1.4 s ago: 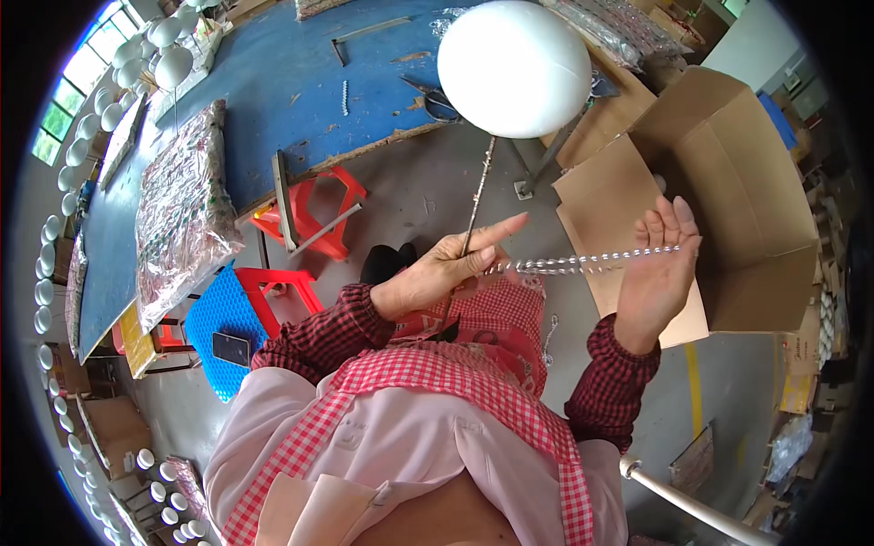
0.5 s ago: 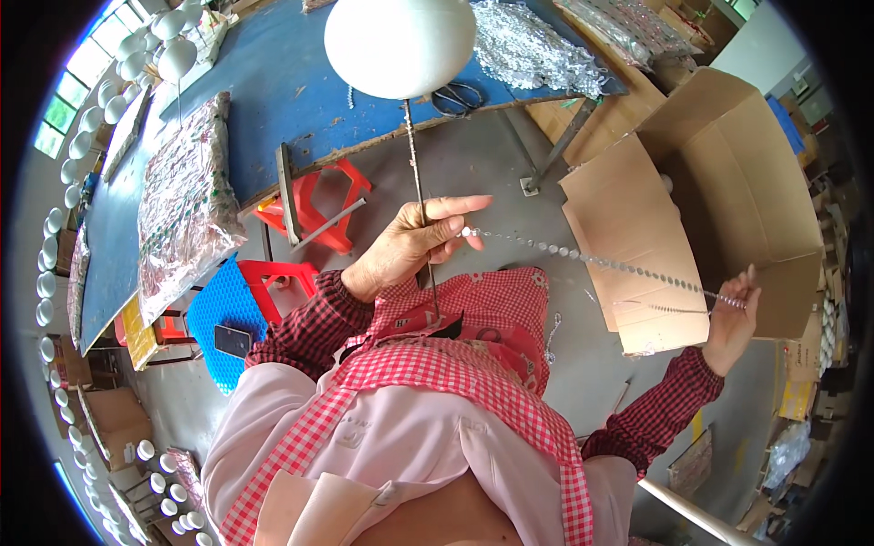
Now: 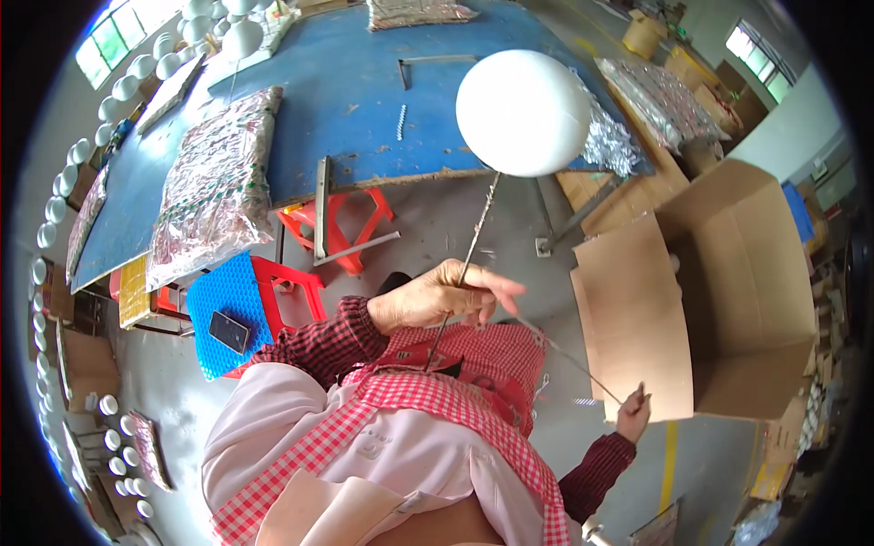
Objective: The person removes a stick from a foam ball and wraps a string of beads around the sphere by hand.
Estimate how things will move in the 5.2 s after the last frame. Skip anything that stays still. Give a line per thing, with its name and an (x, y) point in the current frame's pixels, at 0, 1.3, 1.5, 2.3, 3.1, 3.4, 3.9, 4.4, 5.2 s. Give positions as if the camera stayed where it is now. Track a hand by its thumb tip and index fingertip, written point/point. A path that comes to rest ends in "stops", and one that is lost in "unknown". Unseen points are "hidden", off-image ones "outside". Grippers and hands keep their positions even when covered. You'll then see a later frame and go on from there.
white foam ball on a stick: (523, 113) (601, 197) (610, 204) (591, 200) (585, 221) (590, 218) (586, 218) (579, 219) (569, 215)
string of silver beads: (574, 360) (528, 369) (528, 368) (571, 301) (563, 261) (559, 256) (556, 261) (555, 265) (540, 265)
left hand: (488, 300)/(518, 291) (512, 354)/(539, 359) (516, 355)/(542, 363) (518, 272)/(531, 265) (536, 286)/(537, 285) (544, 283)/(545, 281) (549, 256)/(531, 276) (543, 256)/(534, 280) (527, 250)/(540, 274)
right hand: (652, 392)/(643, 383) (524, 368)/(518, 353) (525, 370)/(521, 350) (572, 309)/(565, 312) (565, 263)/(561, 265) (564, 261)/(558, 271) (556, 266)/(558, 275) (556, 271)/(551, 274) (551, 266)/(554, 284)

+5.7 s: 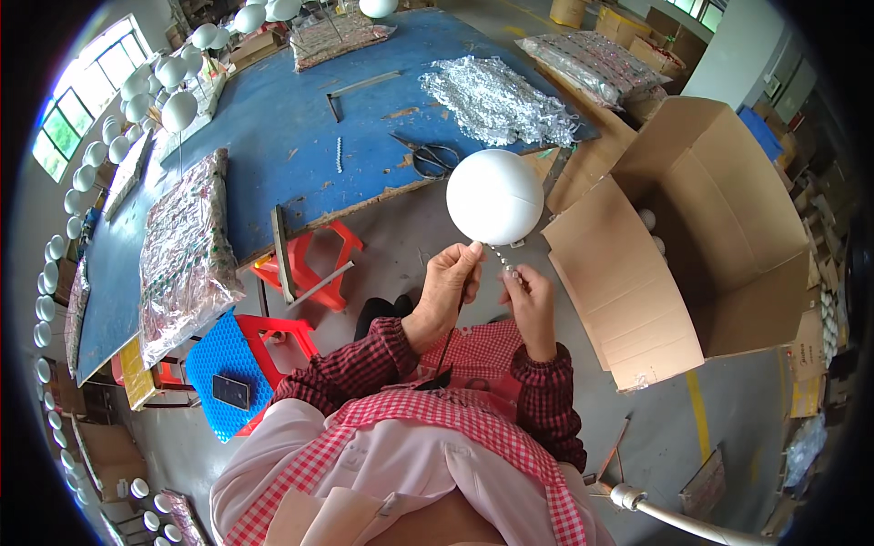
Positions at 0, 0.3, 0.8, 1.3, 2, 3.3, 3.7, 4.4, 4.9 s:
white foam ball on a stick: (494, 197) (498, 200) (499, 198) (507, 202) (501, 203) (512, 208) stops
left hand: (478, 244)/(477, 263) (479, 245)/(482, 263) (476, 244)/(485, 264) (470, 242)/(495, 262) (479, 247)/(481, 265) (489, 251)/(489, 271) (485, 253)/(487, 271) (483, 249)/(493, 274) (486, 252)/(493, 277)
right hand: (502, 273)/(505, 282) (511, 265)/(511, 274) (509, 265)/(512, 274) (504, 252)/(507, 265) (521, 276)/(518, 287) (503, 278)/(506, 274) (518, 274)/(521, 270) (514, 265)/(515, 268) (506, 267)/(505, 272)

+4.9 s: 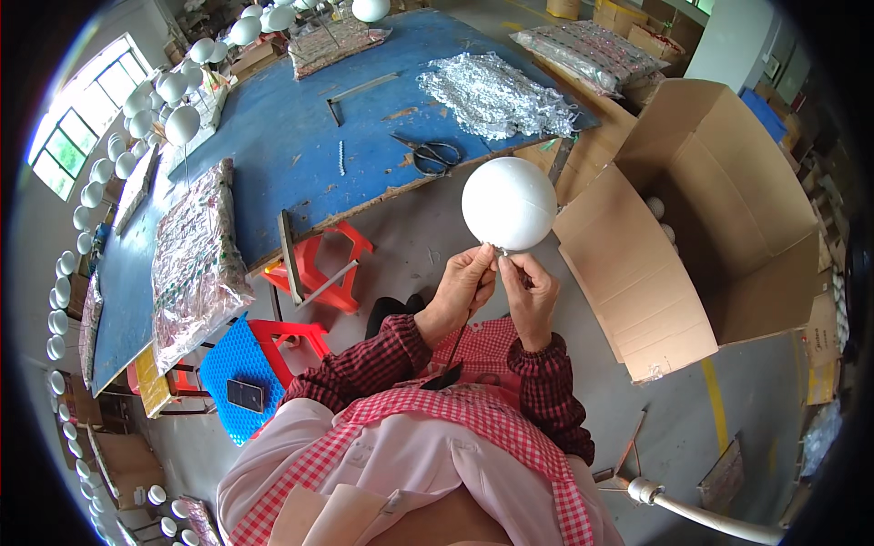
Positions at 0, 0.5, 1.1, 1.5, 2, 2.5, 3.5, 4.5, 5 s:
white foam ball on a stick: (508, 203) (510, 201) (503, 202) (500, 200) (501, 182) (505, 190) (489, 192) (499, 208) (491, 211)
string of silver beads: (500, 253) (500, 250) (511, 254) (510, 248) (506, 228) (504, 229) (517, 248) (501, 253) (502, 259)
left hand: (486, 243)/(494, 269) (479, 243)/(494, 269) (480, 242)/(489, 262) (475, 237)/(485, 259) (487, 223)/(489, 246) (492, 223)/(498, 247) (471, 225)/(477, 248) (458, 234)/(480, 266) (477, 245)/(479, 271)
right hand: (506, 258)/(506, 263) (508, 260)/(512, 267) (516, 268)/(508, 286) (527, 254)/(531, 264) (524, 235)/(527, 249) (519, 231)/(521, 240) (546, 268)/(545, 280) (522, 266)/(522, 274) (521, 272)/(520, 279)

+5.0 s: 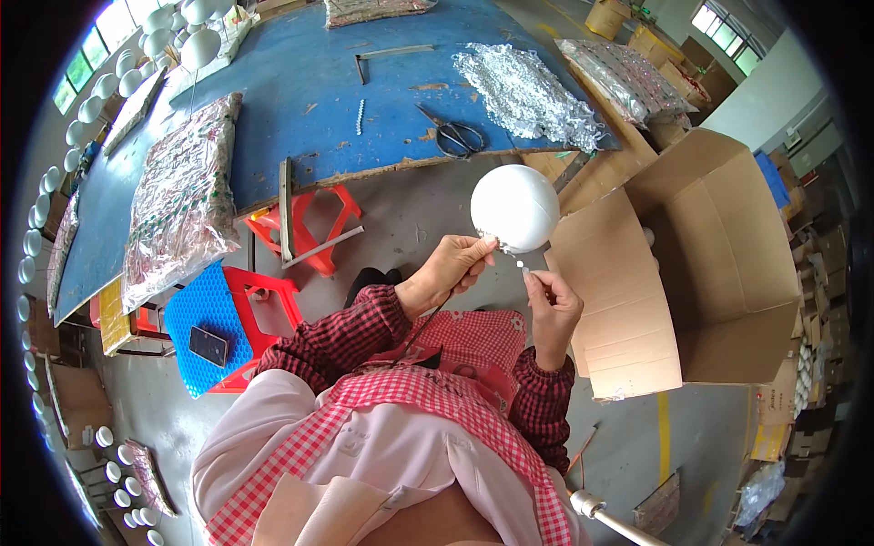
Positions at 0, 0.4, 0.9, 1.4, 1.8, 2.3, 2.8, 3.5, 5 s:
white foam ball on a stick: (515, 209) (518, 212) (520, 214) (524, 215) (524, 218) (577, 236) (613, 226) (594, 187) (490, 178)
string of silver beads: (515, 258) (512, 256) (511, 255) (508, 257) (505, 257) (544, 275) (573, 234) (560, 199) (472, 207)
left hand: (493, 239)/(488, 265) (485, 234)/(491, 266) (478, 232)/(488, 264) (486, 237)/(492, 269) (485, 239)/(492, 272) (485, 244)/(520, 285) (507, 243)/(508, 225) (493, 213)/(493, 206) (464, 209)/(455, 192)
right hand: (532, 275)/(528, 282) (524, 273)/(520, 281) (531, 271)/(523, 277) (518, 269)/(510, 280) (520, 266)/(520, 269) (558, 288)/(531, 291) (578, 255)/(549, 255) (563, 220)/(551, 211) (468, 223)/(465, 238)

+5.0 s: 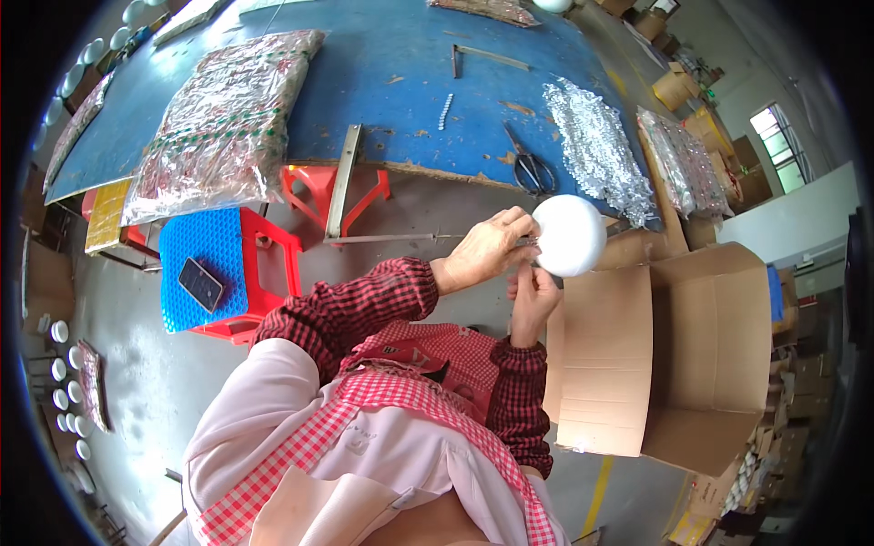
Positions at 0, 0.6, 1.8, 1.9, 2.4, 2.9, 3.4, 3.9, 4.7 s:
left hand: (532, 253)/(532, 235) (533, 248)/(531, 225) (532, 239)/(525, 219) (532, 239)/(526, 220) (534, 240)/(526, 222) (534, 242)/(526, 221) (533, 230)/(521, 216) (534, 227)/(523, 222) (532, 221)/(523, 218)
right hand: (525, 264)/(516, 275) (529, 279)/(544, 271) (534, 270)/(521, 270) (528, 269)/(524, 268) (537, 265)/(527, 258) (536, 265)/(520, 265) (529, 266)/(519, 269) (525, 290)/(529, 289) (535, 279)/(529, 281)

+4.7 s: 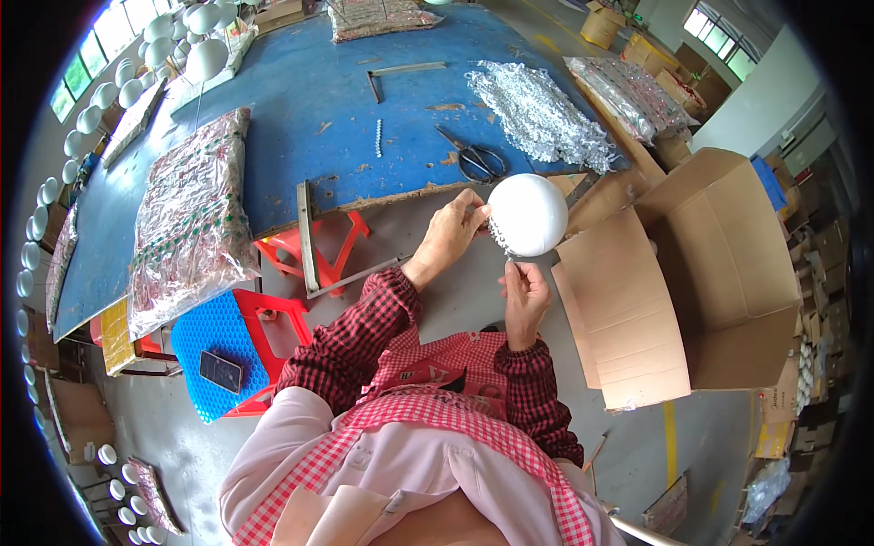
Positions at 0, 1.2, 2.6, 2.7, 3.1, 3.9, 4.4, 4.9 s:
left hand: (488, 209)/(481, 210) (493, 212)/(482, 210) (490, 214)/(484, 211) (490, 208)/(483, 212) (498, 220)/(489, 211) (498, 214)/(491, 207) (504, 229)/(493, 208) (493, 208)/(488, 199)
right hand: (511, 263)/(507, 267) (523, 273)/(514, 279) (525, 268)/(522, 277) (527, 269)/(522, 278) (526, 269)/(518, 278) stops

